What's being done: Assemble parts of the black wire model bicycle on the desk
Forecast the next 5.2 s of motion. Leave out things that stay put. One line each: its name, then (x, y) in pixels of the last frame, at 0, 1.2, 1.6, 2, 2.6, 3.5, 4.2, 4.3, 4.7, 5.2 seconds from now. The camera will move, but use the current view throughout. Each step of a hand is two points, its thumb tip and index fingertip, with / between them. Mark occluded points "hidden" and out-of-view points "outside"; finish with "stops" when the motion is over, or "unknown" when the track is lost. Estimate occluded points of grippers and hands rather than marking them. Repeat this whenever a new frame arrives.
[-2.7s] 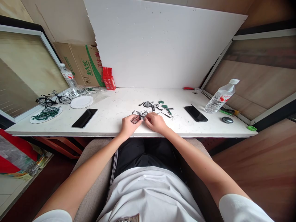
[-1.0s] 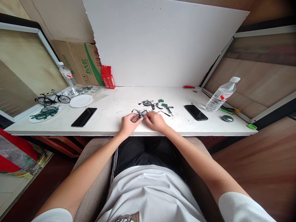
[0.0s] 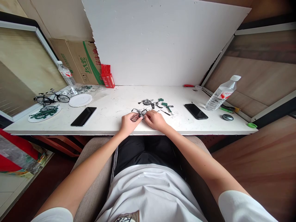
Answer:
left hand: (142, 118)/(140, 117) (142, 118)/(139, 116) (142, 117)/(139, 116) (143, 118)/(140, 116) (132, 122)/(144, 110) (143, 116)/(150, 108) (143, 113)/(146, 112) (144, 114)/(146, 113) stops
right hand: (145, 116)/(147, 119) (145, 114)/(148, 118) (145, 115)/(144, 106) (146, 115)/(142, 111) (151, 111)/(150, 109) (150, 112)/(152, 112) (151, 113)/(147, 117) (151, 113)/(147, 117) (150, 116)/(144, 119) (148, 115)/(145, 118)

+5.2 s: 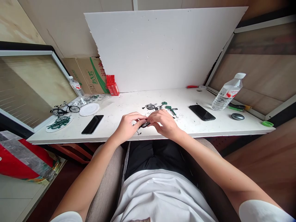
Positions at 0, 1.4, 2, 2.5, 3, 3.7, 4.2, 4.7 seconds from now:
partly assembled black wire model bicycle: (145, 124) (145, 121) (145, 122) (147, 122) (149, 124) (150, 124) (150, 121) (146, 120)
left hand: (147, 120)/(150, 120) (147, 124)/(149, 111) (146, 123)/(150, 107) (146, 124)/(152, 109) (150, 126)/(152, 119) (150, 127)/(150, 121) (151, 125)/(151, 118) (148, 122)/(149, 117)
right hand: (151, 120)/(149, 123) (148, 127)/(152, 113) (146, 127)/(151, 117) (150, 123)/(154, 120) (152, 127)/(158, 125) (150, 128)/(154, 120) (152, 124)/(156, 121) (156, 117)/(156, 120)

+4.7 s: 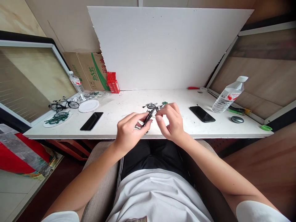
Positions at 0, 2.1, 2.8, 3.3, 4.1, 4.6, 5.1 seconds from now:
partly assembled black wire model bicycle: (147, 119) (140, 115) (147, 116) (146, 119) (146, 118) (146, 119) (148, 118)
left hand: (150, 120)/(150, 116) (143, 116)/(144, 111) (148, 121)/(148, 114) (150, 123)/(150, 114) (150, 122)/(150, 113) (150, 122)/(150, 114) (150, 123)/(151, 117)

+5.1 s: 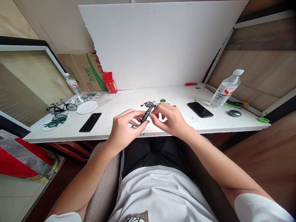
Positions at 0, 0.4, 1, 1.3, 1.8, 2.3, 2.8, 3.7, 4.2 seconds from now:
right hand: (151, 116)/(154, 118) (150, 118)/(152, 117) (151, 118)/(153, 119) (152, 116)/(159, 123) (151, 115)/(155, 120) (150, 117)/(153, 115) stops

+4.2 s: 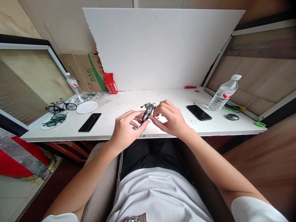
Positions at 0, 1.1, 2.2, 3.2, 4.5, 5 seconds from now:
right hand: (151, 117)/(154, 117) (152, 118)/(156, 122) (152, 117)/(158, 123) (153, 118)/(156, 121) (152, 119)/(159, 124) (152, 119)/(159, 126)

